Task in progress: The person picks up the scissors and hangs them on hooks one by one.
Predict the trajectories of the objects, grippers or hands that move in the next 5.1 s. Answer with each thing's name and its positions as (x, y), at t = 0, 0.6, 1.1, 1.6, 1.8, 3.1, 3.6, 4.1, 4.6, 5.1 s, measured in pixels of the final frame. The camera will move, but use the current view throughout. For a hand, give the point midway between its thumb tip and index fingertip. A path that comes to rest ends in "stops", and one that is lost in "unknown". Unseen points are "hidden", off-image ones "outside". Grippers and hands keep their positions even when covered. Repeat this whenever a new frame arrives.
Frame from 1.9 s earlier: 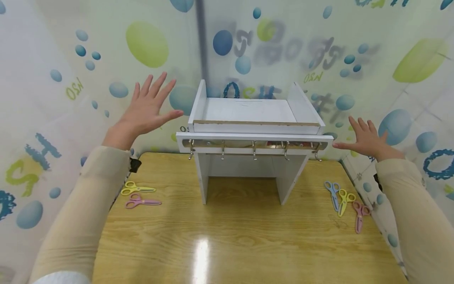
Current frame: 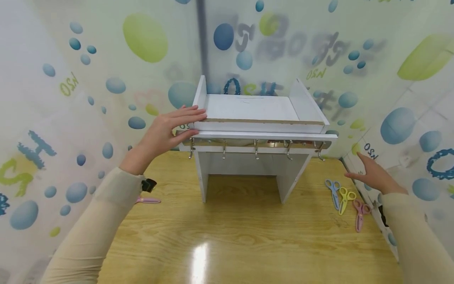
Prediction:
pink scissors: (360, 213) (360, 213) (360, 213) (361, 214) (361, 214) hidden hidden hidden (343, 170) (317, 173)
right hand: (348, 163) (357, 191) (362, 207) (359, 221) (358, 221) unknown

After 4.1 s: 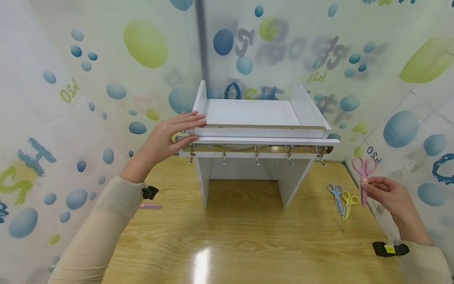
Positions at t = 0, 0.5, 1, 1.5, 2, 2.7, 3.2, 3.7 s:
pink scissors: hidden (345, 175) (319, 178) (314, 171) stops

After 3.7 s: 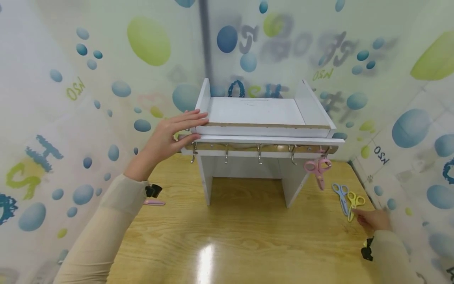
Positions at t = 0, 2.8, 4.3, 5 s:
yellow scissors: (353, 204) hidden (293, 178) (286, 170)

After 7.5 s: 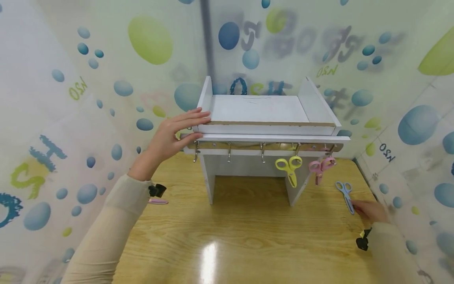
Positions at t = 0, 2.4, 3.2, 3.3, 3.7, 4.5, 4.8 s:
blue scissors: (346, 195) hidden (368, 143) (361, 146) (325, 159) (272, 180) (267, 179)

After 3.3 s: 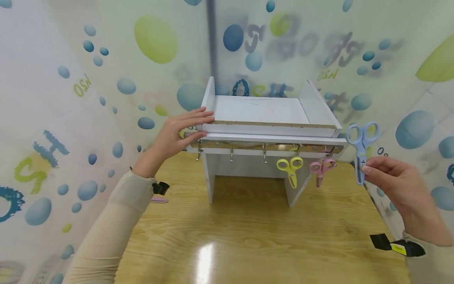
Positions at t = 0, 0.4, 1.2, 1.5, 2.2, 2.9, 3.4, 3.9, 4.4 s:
blue scissors: (361, 148) (327, 159) (275, 178) (270, 178) (261, 168) stops
left hand: (206, 127) (205, 127) (206, 127) (206, 127) (206, 127) (206, 126) (206, 125) (177, 129) (144, 160)
right hand: (360, 168) (331, 179) (284, 192) (279, 190) (280, 187) (332, 145) (331, 132) stops

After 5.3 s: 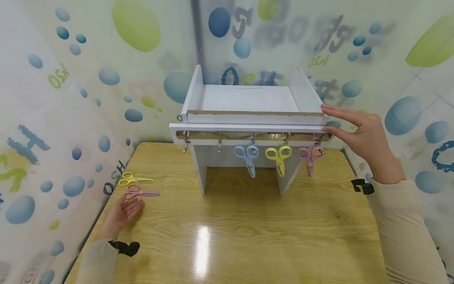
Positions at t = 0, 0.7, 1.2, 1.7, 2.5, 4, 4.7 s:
pink scissors: (139, 192) (139, 191) (143, 192) (141, 193) (132, 163) (209, 161) (214, 162)
left hand: (127, 195) (136, 192) (139, 197) (136, 198) (132, 169) (203, 173) (207, 173)

